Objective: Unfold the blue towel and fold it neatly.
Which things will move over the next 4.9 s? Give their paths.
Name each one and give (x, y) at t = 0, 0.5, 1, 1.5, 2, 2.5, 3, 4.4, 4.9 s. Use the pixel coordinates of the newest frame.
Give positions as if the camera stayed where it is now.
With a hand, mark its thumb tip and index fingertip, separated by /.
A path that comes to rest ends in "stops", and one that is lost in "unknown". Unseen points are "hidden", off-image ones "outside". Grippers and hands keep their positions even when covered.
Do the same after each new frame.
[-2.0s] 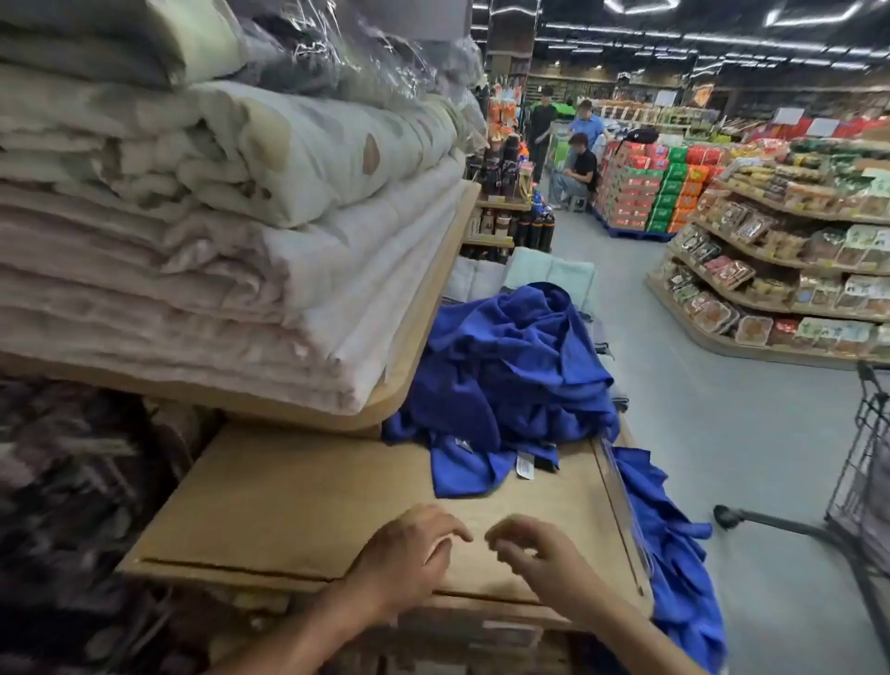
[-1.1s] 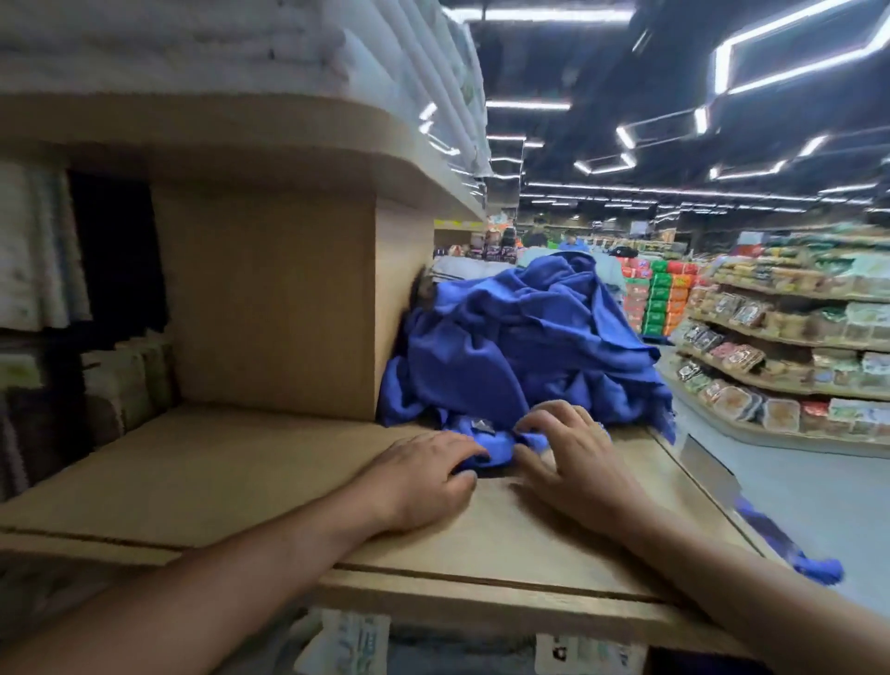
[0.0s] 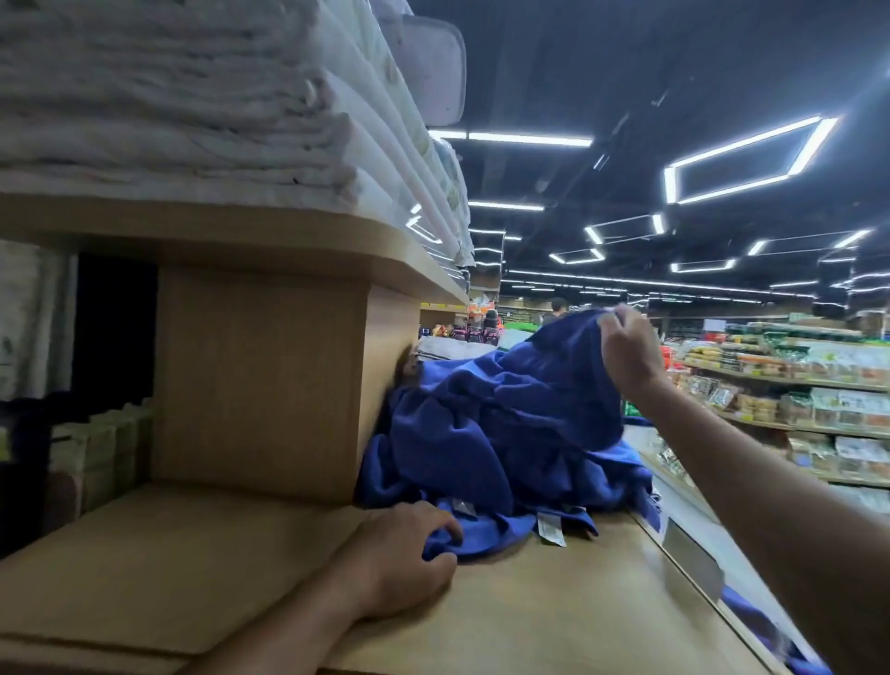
blue towel: (521, 397) (453, 549) (447, 575) (399, 579) (443, 528) (402, 595) (427, 616) (387, 502) (233, 626)
left hand: (457, 555)/(465, 534) (401, 470)/(384, 471) (378, 524)/(370, 482) (247, 531)/(242, 547) (443, 479)/(435, 463) (408, 416)/(417, 428) (431, 481)/(444, 485) (396, 261)/(399, 263) (253, 76)/(256, 87)
right hand: (605, 319)/(602, 333) outside/(445, 674) outside (384, 609)/(411, 612) (382, 614)/(398, 612) (402, 560)/(412, 576) (438, 514)/(441, 512) (462, 423)/(454, 426) (509, 558)/(563, 573)

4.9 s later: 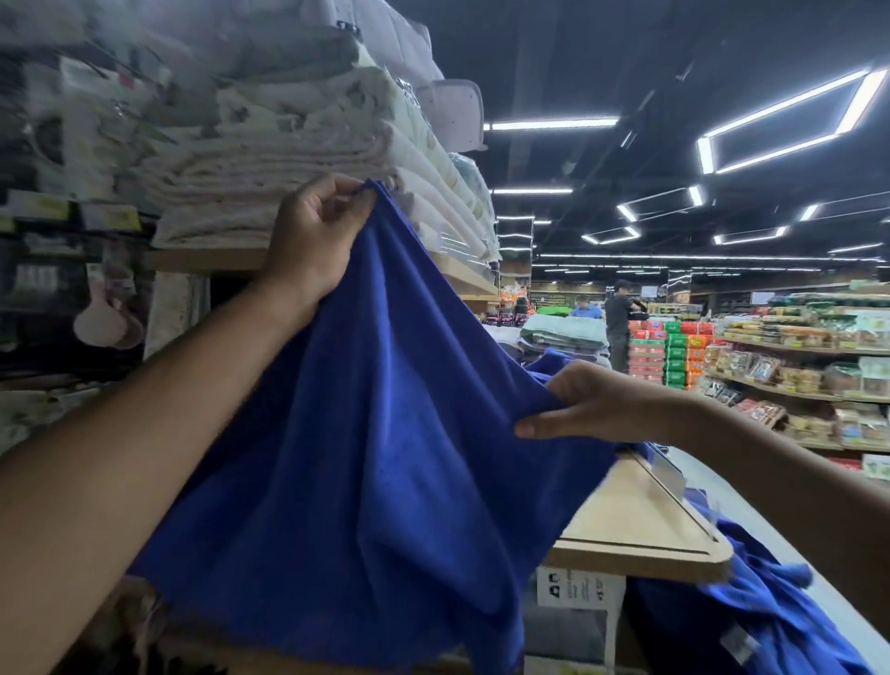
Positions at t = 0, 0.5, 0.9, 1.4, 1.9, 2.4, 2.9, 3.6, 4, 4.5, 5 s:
blue towel: (382, 459) (391, 456) (399, 489) (446, 432) (470, 536) (467, 535) (478, 529) (470, 523) (470, 521) (480, 523) (483, 529)
left hand: (372, 192)/(375, 200) (302, 242)/(306, 248) (296, 294)/(304, 301) (278, 285)/(290, 296) (355, 398)/(355, 411) (385, 425)/(378, 428) (434, 454)/(435, 456) (500, 549)/(492, 521) stops
right hand: (514, 429)/(546, 443) (560, 446)/(535, 435) (571, 407)/(558, 422) (617, 334)/(595, 330) (579, 423)/(580, 432) (559, 447)/(571, 447) (558, 430)/(560, 436) (573, 604)/(569, 601) (580, 596)/(574, 600) (639, 615)/(641, 628) (646, 616)/(641, 627)

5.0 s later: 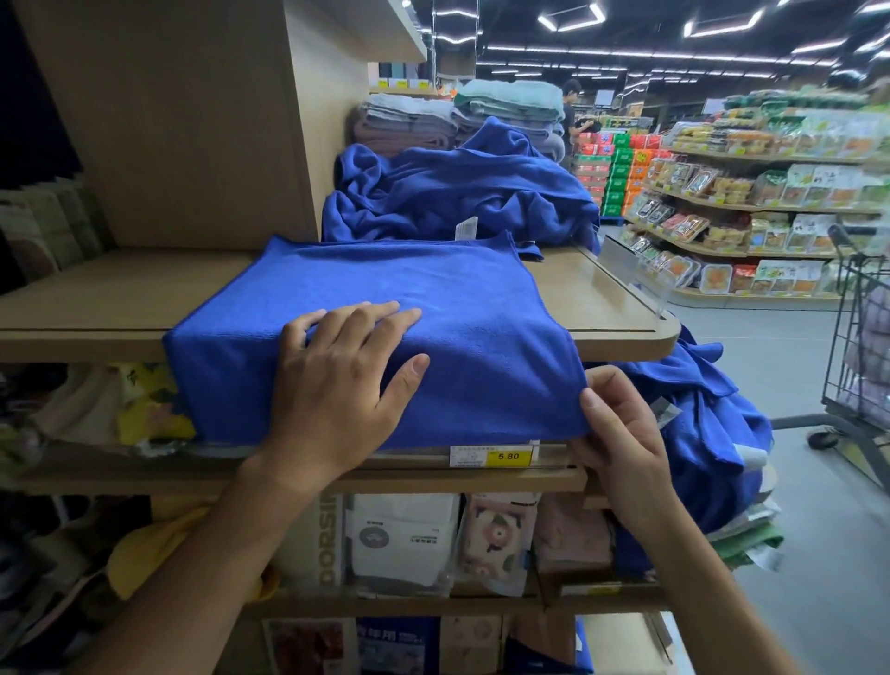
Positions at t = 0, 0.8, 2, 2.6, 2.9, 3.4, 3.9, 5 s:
blue towel: (396, 327) (395, 326) (395, 343) (396, 295) (397, 251) (375, 243) (366, 266) (366, 266)
left hand: (416, 353)/(409, 317) (414, 357)/(406, 317) (281, 243)/(267, 260) (251, 129)/(246, 141) (249, 94)/(245, 108) (195, 127)/(199, 127) (254, 235)/(274, 255) (380, 274)/(377, 258)
right hand: (581, 397)/(574, 408) (559, 428)/(571, 422) (496, 242)/(515, 263) (500, 147)/(502, 157) (504, 95)/(508, 108) (556, 164)/(548, 158) (457, 234)/(464, 250) (497, 263)/(556, 287)

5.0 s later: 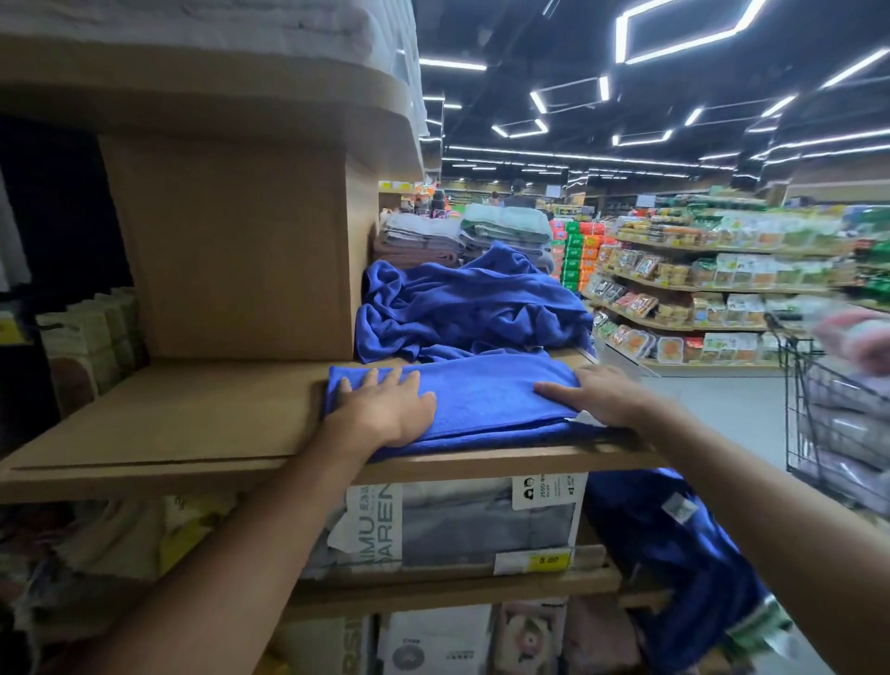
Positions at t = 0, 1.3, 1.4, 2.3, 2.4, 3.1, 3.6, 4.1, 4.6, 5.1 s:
blue towel: (470, 404) (528, 412) (517, 408) (505, 410) (506, 408) (472, 410) (512, 418) (505, 387) (490, 388) (488, 391)
left hand: (425, 389)/(413, 369) (471, 403)/(455, 374) (471, 402)/(456, 375) (473, 404)/(462, 378) (473, 403)/(462, 377) (601, 419)/(571, 373) (585, 414)/(576, 420) (491, 335)/(504, 348) (513, 338)/(516, 352) (517, 345)/(519, 355)
right hand: (531, 380)/(570, 391) (569, 372)/(567, 379) (561, 377)/(561, 382) (565, 351)/(564, 377) (566, 343)/(563, 364) (586, 365)/(583, 345) (619, 345)/(620, 377) (569, 349)/(544, 391) (547, 363)/(548, 361) (598, 372)/(593, 382)

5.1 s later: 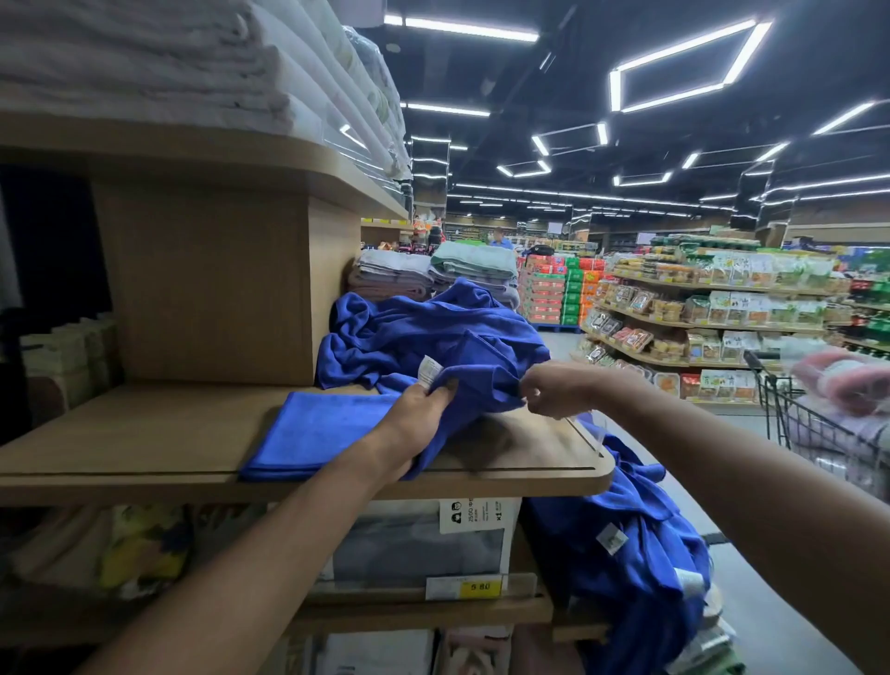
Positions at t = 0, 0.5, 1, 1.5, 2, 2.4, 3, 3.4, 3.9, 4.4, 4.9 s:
blue towel: (396, 415) (408, 425) (409, 428) (412, 425) (413, 435) (413, 435) (413, 435) (413, 435) (398, 434) (414, 431) (341, 424)
left hand: (450, 375)/(457, 385) (504, 437)/(497, 404) (474, 444)/(470, 416) (474, 444)/(471, 416) (475, 445)/(471, 417) (442, 419)/(444, 403) (416, 422)/(408, 402) (444, 420)/(439, 393) (520, 435)/(516, 433) (450, 401)/(444, 382) (296, 373)/(312, 370)
right hand: (536, 402)/(533, 412) (523, 396)/(527, 392) (519, 392)/(512, 391) (526, 370)/(515, 374) (529, 369)/(533, 386) (515, 387)/(535, 405) (533, 454)/(527, 449) (527, 411)/(527, 417) (531, 404)/(564, 458) (510, 395)/(511, 399) (347, 328)/(350, 324)

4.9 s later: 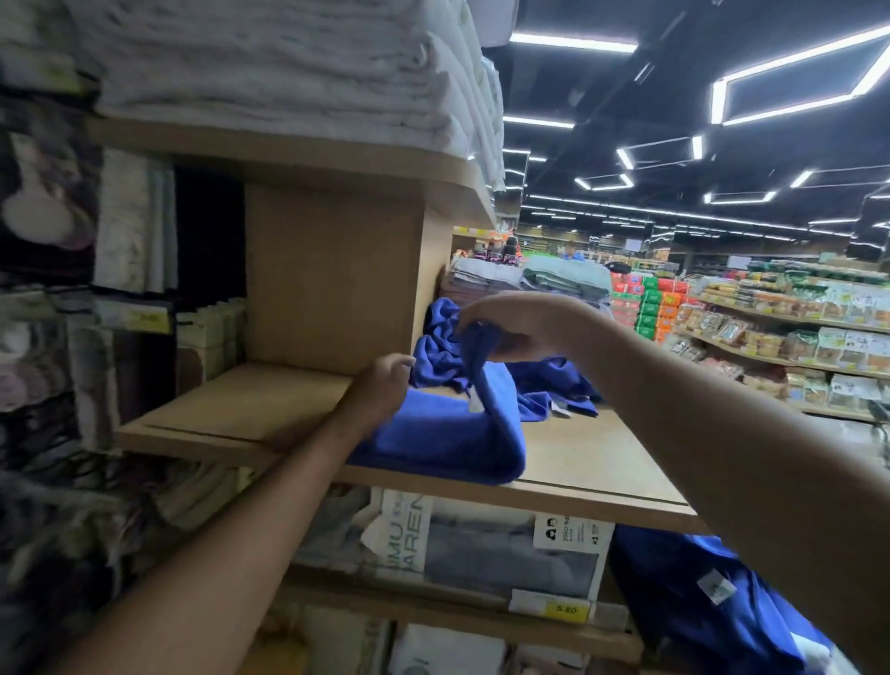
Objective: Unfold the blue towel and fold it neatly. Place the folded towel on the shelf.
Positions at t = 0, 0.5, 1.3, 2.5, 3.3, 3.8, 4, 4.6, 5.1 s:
blue towel: (459, 425) (434, 431) (418, 428) (285, 381) stops
blue towel: (542, 379) (542, 379) (542, 379) (526, 349) (533, 368) (529, 364) (520, 362) (521, 389) (519, 385)
left hand: (403, 370)/(414, 368) (422, 368)/(431, 357) (480, 421)/(468, 395) (490, 372)/(497, 380) (478, 337)/(468, 308) (408, 286)/(418, 283) (409, 292)/(427, 291) (448, 362)/(444, 351) (461, 338)/(450, 347)
right hand: (459, 333)/(466, 330) (444, 379)/(456, 403) (494, 403)/(490, 412) (566, 323)/(565, 325) (529, 379)/(539, 380) (535, 333)/(548, 344) (544, 331)/(535, 320) (515, 393)/(515, 394) (521, 379)/(524, 385)

